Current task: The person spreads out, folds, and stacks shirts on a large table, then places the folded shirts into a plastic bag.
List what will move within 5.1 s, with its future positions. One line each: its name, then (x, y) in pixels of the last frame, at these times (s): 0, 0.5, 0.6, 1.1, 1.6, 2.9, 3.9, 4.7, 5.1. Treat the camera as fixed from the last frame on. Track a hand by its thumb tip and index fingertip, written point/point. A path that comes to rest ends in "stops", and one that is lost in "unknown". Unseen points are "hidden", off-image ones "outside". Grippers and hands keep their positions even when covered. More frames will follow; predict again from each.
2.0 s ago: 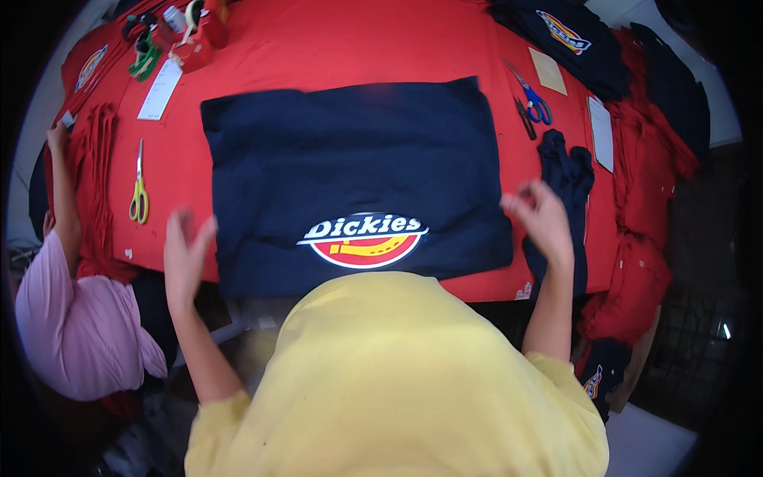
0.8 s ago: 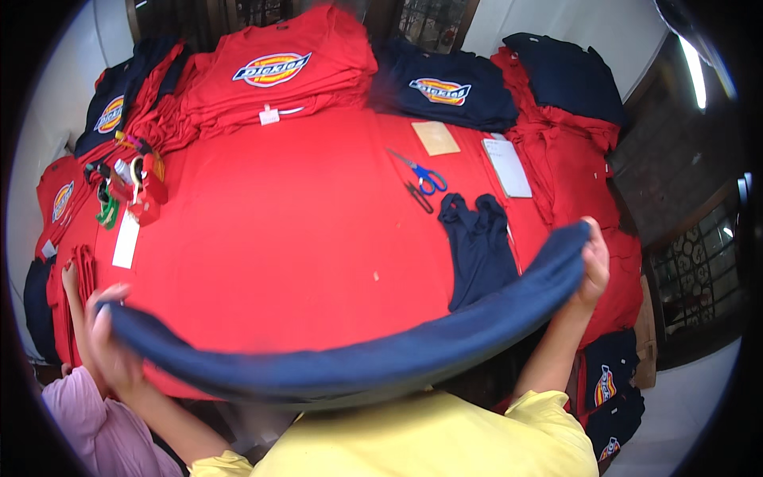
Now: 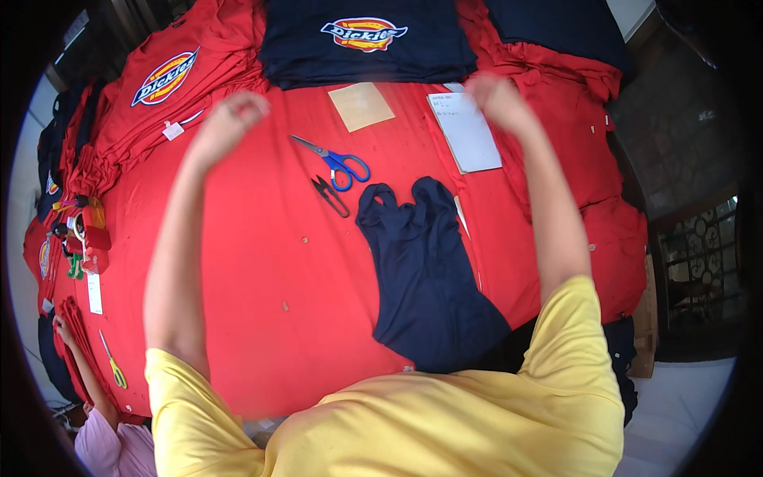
navy Dickies tank top: (427, 277) (334, 334) (282, 383) (177, 440) (206, 412) (259, 438) (223, 447) (241, 321) (243, 315)
left hand: (263, 108)/(266, 105) (288, 375)/(273, 336) (218, 375)/(207, 346) (116, 427)/(112, 417) (145, 423)/(147, 418) (169, 453)/(188, 441) (140, 465)/(145, 448) (145, 256)/(159, 253) (144, 245)/(156, 245)
right hand: (470, 99)/(471, 94) (291, 378)/(294, 357) (283, 336)/(274, 314) (240, 437)/(233, 427) (249, 400)/(249, 392) (346, 408)/(323, 418) (435, 425)/(414, 410) (268, 185)/(258, 199) (271, 166)/(263, 177)

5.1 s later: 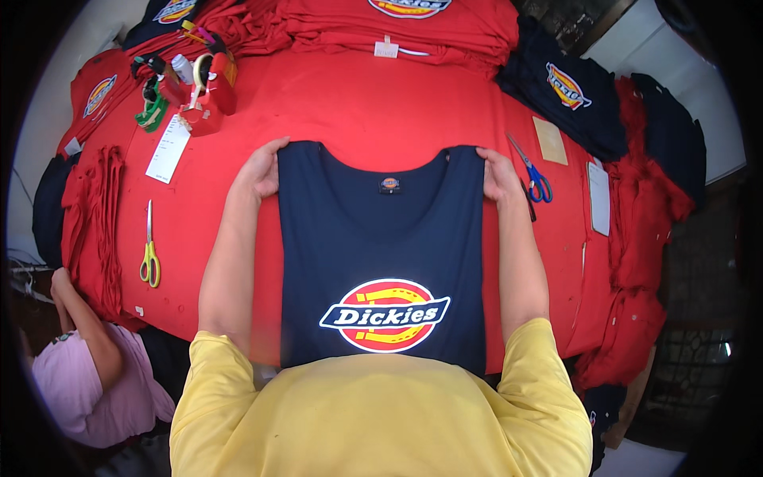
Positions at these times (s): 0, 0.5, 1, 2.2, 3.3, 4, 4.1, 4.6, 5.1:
navy Dickies tank top: (383, 265) (383, 294) (382, 306) (376, 287) (386, 305) (391, 325) (394, 325) (393, 312) (387, 317)
black thread snips: (529, 205) (529, 205) (529, 205) (529, 205) (529, 205) (521, 189) (520, 190) (386, 337) (380, 341)
left hand: (289, 138)/(305, 146) (380, 267)/(385, 270) (413, 370)/(415, 298) (309, 285)/(302, 265) (324, 344)/(322, 329) (345, 337)/(341, 333) (348, 338)/(344, 333) (353, 337)/(347, 328) (358, 344)/(352, 337)
right hand: (479, 146)/(461, 150) (402, 286)/(399, 261) (391, 332)/(391, 300) (405, 259)/(393, 236) (431, 278)/(428, 272) (516, 191)/(526, 186) (519, 192)/(525, 188) (379, 341)/(387, 320) (377, 340)/(384, 321)

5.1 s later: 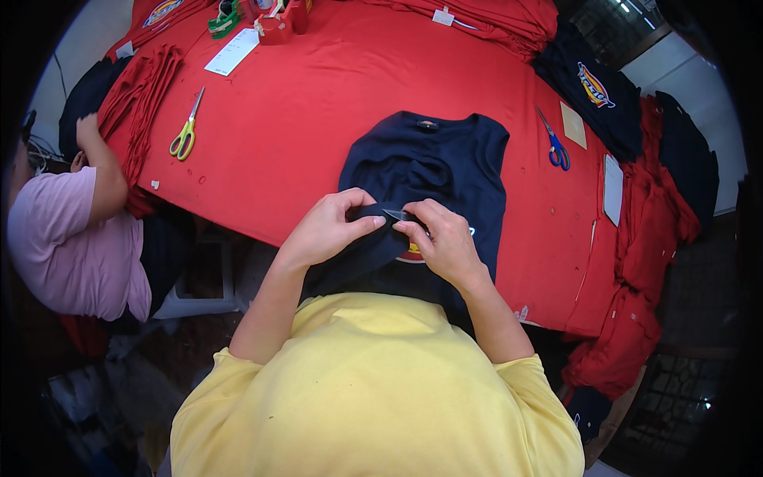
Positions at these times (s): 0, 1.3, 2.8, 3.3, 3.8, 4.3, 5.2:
navy Dickies tank top: (415, 200) (413, 207) (383, 204) (402, 231) (411, 104) (406, 95) (407, 108)
black thread snips: (405, 217) (518, 204) hidden (598, 250) hidden hidden (541, 207)
left hand: (380, 221)/(374, 218) (326, 211)/(319, 213) (393, 230)/(392, 220) (188, 197)/(189, 188) (314, 125)/(310, 79) (294, 146)/(293, 141) (254, 152)/(249, 132)
right hand: (400, 225)/(409, 210) (500, 201)/(511, 194) (403, 233)/(411, 224) (591, 238)/(588, 236) (519, 156)/(519, 142) (496, 175)/(497, 172) (534, 216)/(541, 194)

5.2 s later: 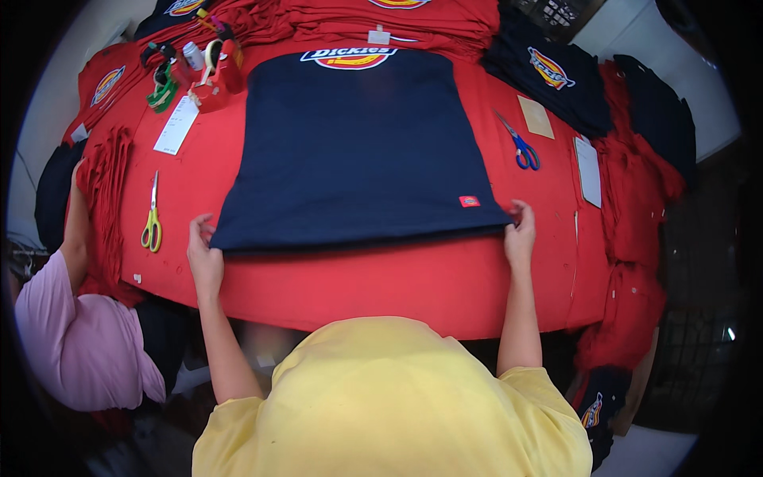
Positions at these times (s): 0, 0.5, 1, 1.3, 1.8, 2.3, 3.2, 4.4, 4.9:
navy Dickies tank top: (355, 153) (363, 160) (355, 157) (350, 310) (373, 179) (370, 179) (358, 147) (359, 146) (343, 107)
black thread snips: (515, 216) (505, 240) hidden hidden hidden hidden hidden hidden (634, 129)
left hand: (218, 233)/(208, 214) (228, 262)/(236, 238) (215, 232)/(204, 210) (98, 309)/(99, 300) (269, 226)/(258, 190) (281, 251)/(302, 241) (243, 228)/(240, 225) (243, 226)/(237, 216) (92, 100)/(85, 85)
right hand: (510, 226)/(513, 202) (500, 244)/(502, 238) (505, 211)/(507, 219) (632, 282)/(623, 285) (475, 197)/(471, 186) (460, 279)/(437, 259) (486, 209)/(491, 205) (489, 198)/(496, 196) (623, 101)/(618, 106)

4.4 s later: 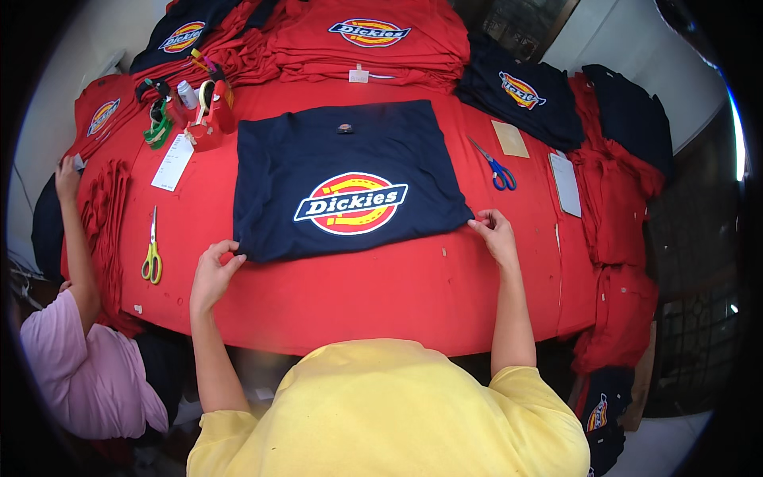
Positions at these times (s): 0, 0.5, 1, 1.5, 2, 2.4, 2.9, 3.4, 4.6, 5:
navy Dickies tank top: (348, 181) (333, 149) (344, 172) (350, 187) (356, 250) (363, 250) (368, 247) (363, 250) (356, 257) (357, 256)
black thread snips: hidden (600, 139) (581, 95) hidden hidden hidden (461, 172) (450, 159) hidden (421, 152)
left hand: (242, 258)/(237, 248) (106, 129)/(98, 113) (128, 81)/(132, 74) (210, 250)/(210, 243) (254, 225)/(248, 225) (280, 178)/(288, 186) (267, 161)/(285, 159) (266, 176)/(259, 180) (275, 174)/(268, 168) (390, 182)/(393, 178)
right hand: (472, 223)/(479, 219) (587, 115)/(583, 120) (558, 78)/(555, 72) (505, 241)/(507, 239) (471, 200)/(472, 205) (433, 183)/(439, 189) (448, 167)/(442, 161) (438, 163)/(440, 152) (427, 167)/(429, 159) (415, 160)/(422, 153)

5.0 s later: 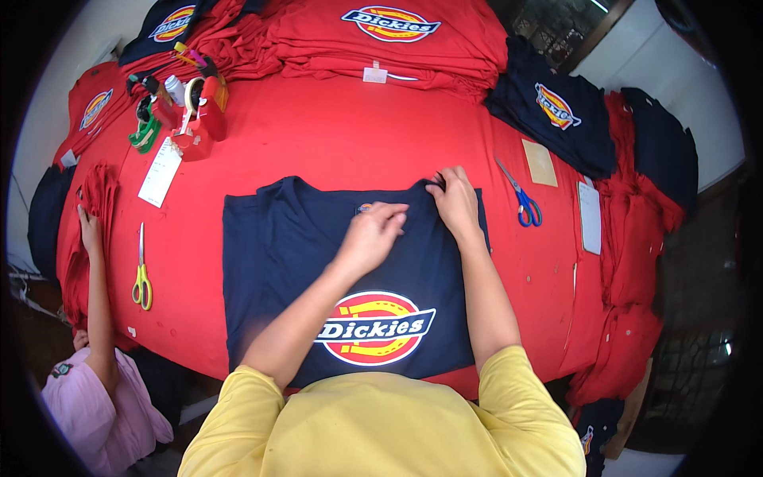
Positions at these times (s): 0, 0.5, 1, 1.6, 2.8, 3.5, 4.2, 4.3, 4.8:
navy Dickies tank top: (358, 284) (353, 284) (351, 287) (359, 280) (359, 280) (359, 280) (356, 284) (360, 306) (358, 306)
black thread snips: (439, 180) (452, 239) (434, 247) (513, 237) (513, 295) (506, 320) stops
left hand: (400, 218)/(403, 210) (418, 218)/(415, 206) (421, 224)/(417, 213) (365, 223)/(359, 192) (238, 226)/(230, 211) (247, 221)/(218, 202) (216, 239)/(214, 235) (218, 286)/(220, 281) (244, 377)/(230, 373)
right hand: (431, 185)/(439, 177) (439, 233)/(445, 209) (431, 229)/(434, 206) (490, 214)/(498, 200) (511, 269)/(522, 259) (466, 206)/(472, 187) (499, 225)/(500, 220) (505, 265)/(501, 262) (504, 335)/(508, 336)

